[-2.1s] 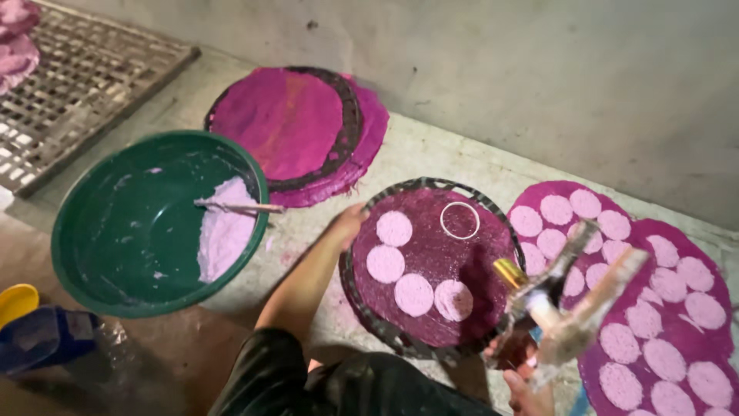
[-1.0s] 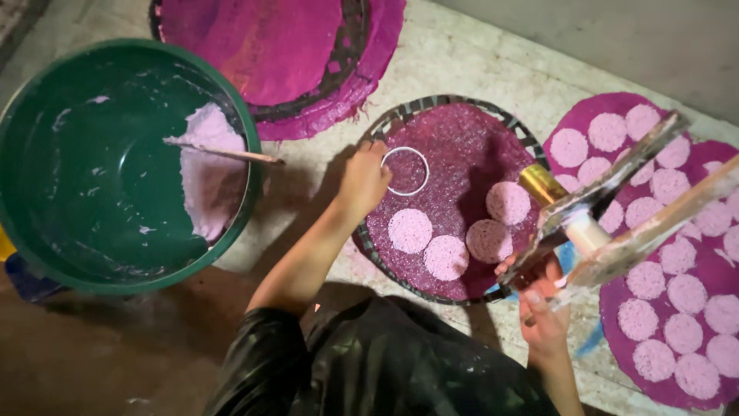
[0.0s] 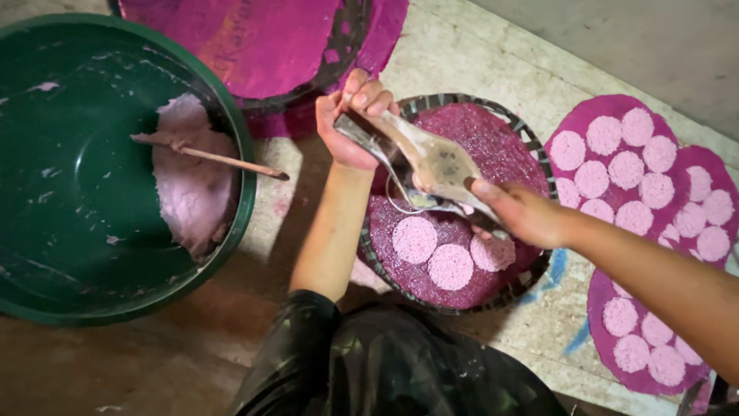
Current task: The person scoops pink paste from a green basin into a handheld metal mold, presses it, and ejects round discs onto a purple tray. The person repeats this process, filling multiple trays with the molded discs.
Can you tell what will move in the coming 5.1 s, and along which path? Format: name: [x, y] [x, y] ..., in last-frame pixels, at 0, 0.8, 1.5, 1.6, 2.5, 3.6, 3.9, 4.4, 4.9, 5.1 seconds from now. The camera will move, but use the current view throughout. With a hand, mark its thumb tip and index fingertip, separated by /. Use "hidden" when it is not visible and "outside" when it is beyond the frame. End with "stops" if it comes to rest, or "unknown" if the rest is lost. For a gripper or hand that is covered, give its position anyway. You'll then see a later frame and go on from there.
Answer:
metal hand press mold with brass nozzle: [430, 168] [418, 160] [427, 155] [419, 157] [625, 243] [507, 234] [487, 201] [487, 194] [486, 204] [536, 189]
white plastic ring: [409, 192] [409, 192] [409, 192] [409, 192] [425, 192] [458, 212] [467, 217] stops
left hand: [337, 98]/[348, 98] [335, 78]/[347, 86] [349, 79]/[361, 89] [346, 71]/[365, 80] [400, 217]/[432, 151] [483, 147]/[496, 150] [426, 121]/[431, 140] [431, 123]/[431, 142] [434, 132]/[435, 151] [480, 144]/[486, 153]
right hand: [479, 182]/[472, 227] [456, 181]/[456, 208] [463, 176]/[464, 194] [457, 182]/[452, 184] [633, 305]/[583, 257] [543, 250]/[517, 276] [521, 216]/[522, 250] [523, 210]/[526, 228] [525, 214]/[522, 238] [585, 214]/[570, 233]

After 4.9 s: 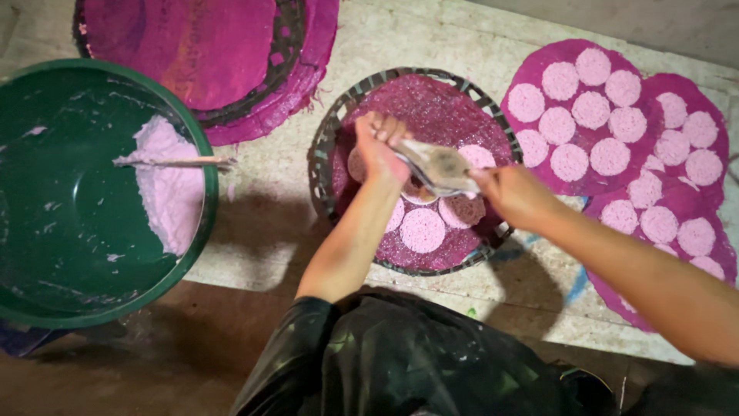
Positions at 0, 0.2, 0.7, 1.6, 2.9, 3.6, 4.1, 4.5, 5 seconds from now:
metal hand press mold with brass nozzle: [436, 169] [479, 143] [571, 170] [601, 194] [471, 240] outside outside outside outside
white plastic ring: [420, 185] [420, 185] [437, 180] [432, 185] [404, 167] stops
wooden-handled spatula: [176, 162] [176, 162] [176, 162] [176, 162] [176, 162] [176, 162] [176, 162] [200, 150] [242, 139]
left hand: [372, 110]/[376, 128] [414, 111]/[424, 119] [452, 193]/[452, 183] [435, 202]/[455, 187] [435, 261]/[442, 207] [170, 376]/[180, 347] outside outside outside
right hand: [474, 170]/[482, 196] [528, 157]/[525, 181] [597, 228]/[546, 228] [613, 255]/[567, 243] [497, 277]/[496, 269] outside outside [70, 199]/[48, 185] [109, 171]/[119, 163]

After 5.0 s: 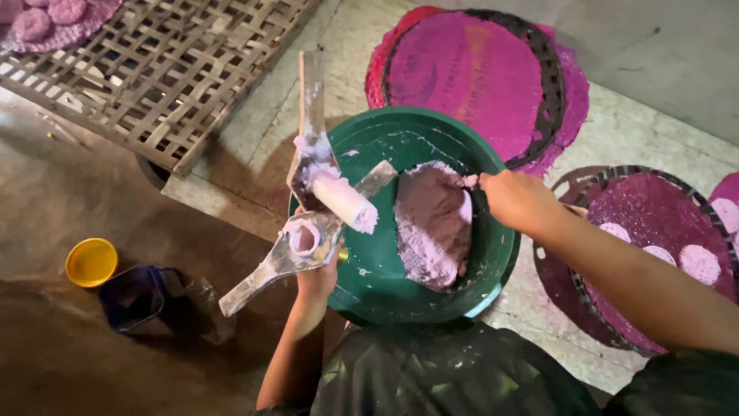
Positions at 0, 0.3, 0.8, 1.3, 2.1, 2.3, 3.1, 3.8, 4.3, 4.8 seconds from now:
metal hand press mold with brass nozzle: [312, 220] [312, 220] [315, 211] [337, 218] [394, 231] [394, 234] [407, 224] [375, 178] [394, 185] [301, 148]
wooden-handled spatula: [508, 192] [489, 185] [447, 192] [452, 242] [484, 223] [506, 245] [552, 236] [450, 256] [445, 248] [473, 254]
left hand: [339, 240]/[322, 214] [339, 240]/[316, 209] [341, 234]/[320, 203] [362, 228]/[339, 198] [410, 252]/[413, 210] [411, 266]/[403, 217] [417, 248]/[403, 193] [387, 197]/[371, 165] [399, 191]/[376, 151] [339, 185]/[329, 174]
right hand: [494, 194]/[491, 189] [473, 188]/[468, 190] [433, 206]/[437, 207] [450, 261]/[444, 259] [461, 263]/[456, 249] [483, 293]/[463, 271] [510, 285]/[498, 267] [454, 274]/[447, 243] [452, 262]/[448, 239] [486, 282]/[474, 249]

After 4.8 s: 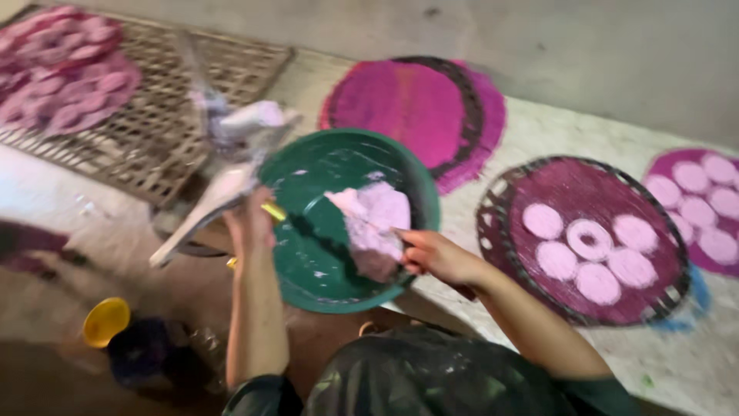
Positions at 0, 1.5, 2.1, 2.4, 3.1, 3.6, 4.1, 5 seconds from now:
metal hand press mold with brass nozzle: [237, 162] [651, 234] [613, 225] [608, 220] outside outside [655, 200] [612, 184]
white plastic ring: [589, 239] [589, 239] [589, 239] [589, 239] [586, 244] [602, 214] [592, 211] [592, 211]
wooden-handled spatula: [404, 240] [377, 238] stops
left hand: [272, 189]/[264, 182] [588, 163]/[627, 139] [550, 165]/[565, 162] [558, 151]/[577, 153] [571, 269]/[577, 213] [599, 231]/[595, 185] [577, 136]/[597, 136] [547, 136]/[555, 140]
right hand: [401, 252]/[388, 226] [710, 255]/[654, 289] [659, 249]/[646, 291] [651, 249]/[635, 284] outside/[715, 260] outside/[735, 258] [702, 206]/[667, 246] [650, 196]/[644, 222]

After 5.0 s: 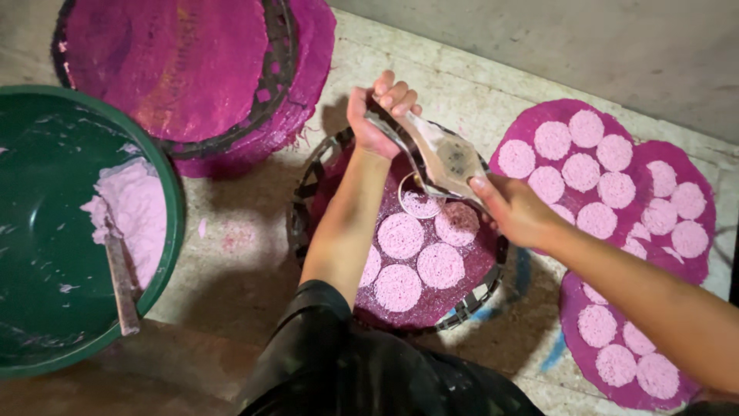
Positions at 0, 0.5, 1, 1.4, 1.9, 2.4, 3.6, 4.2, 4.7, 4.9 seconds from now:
metal hand press mold with brass nozzle: [441, 159] [445, 161] [443, 155] [553, 197] [576, 225] [411, 164] [378, 152] [306, 395] outside outside
white plastic ring: [421, 195] [421, 195] [421, 195] [424, 187] [384, 161] hidden [368, 166] stops
wooden-handled spatula: [119, 277] [119, 277] [119, 277] [119, 277] [119, 277] [119, 277] [119, 277] [119, 277] [119, 277] [127, 260]
left hand: [368, 88]/[377, 96] [372, 96]/[383, 99] [384, 87]/[403, 79] [425, 213]/[425, 145] [390, 186]/[379, 116] [330, 83]/[349, 85] [297, 93]/[306, 110] outside/[361, 382] outside outside
right hand: [476, 180]/[475, 200] [484, 177]/[486, 209] [492, 184]/[478, 201] [577, 256]/[520, 219] [598, 286]/[539, 245] [454, 173]/[446, 209] [411, 150]/[428, 179] outside/[387, 399] outside outside

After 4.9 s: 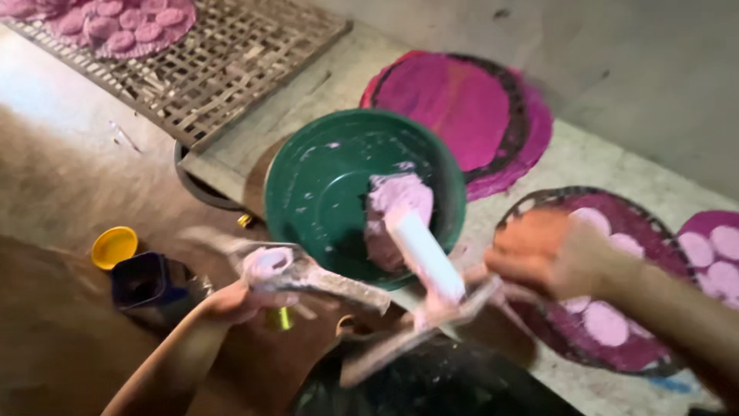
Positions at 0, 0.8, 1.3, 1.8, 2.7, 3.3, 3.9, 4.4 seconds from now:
metal hand press mold with brass nozzle: [352, 289] [277, 195] [270, 204] [268, 205] [266, 185] [303, 205] [284, 182] [295, 171]
wooden-handled spatula: [398, 223] [430, 190] [400, 252] [400, 237] [418, 234] [430, 241] [392, 201] [381, 235]
left hand: [299, 304]/[325, 290] [298, 210]/[278, 189] [295, 209]/[270, 186] [292, 210]/[264, 186] [272, 177]/[267, 151] [315, 210]/[328, 198] [306, 191]/[296, 164] [313, 185]/[287, 147]
right hand: [495, 294]/[490, 273] [411, 185]/[412, 181] [398, 258]/[393, 240] [396, 240]/[397, 224] [425, 241]/[414, 231] [382, 250]/[375, 236] [399, 233]/[372, 183] [391, 256]/[374, 218]

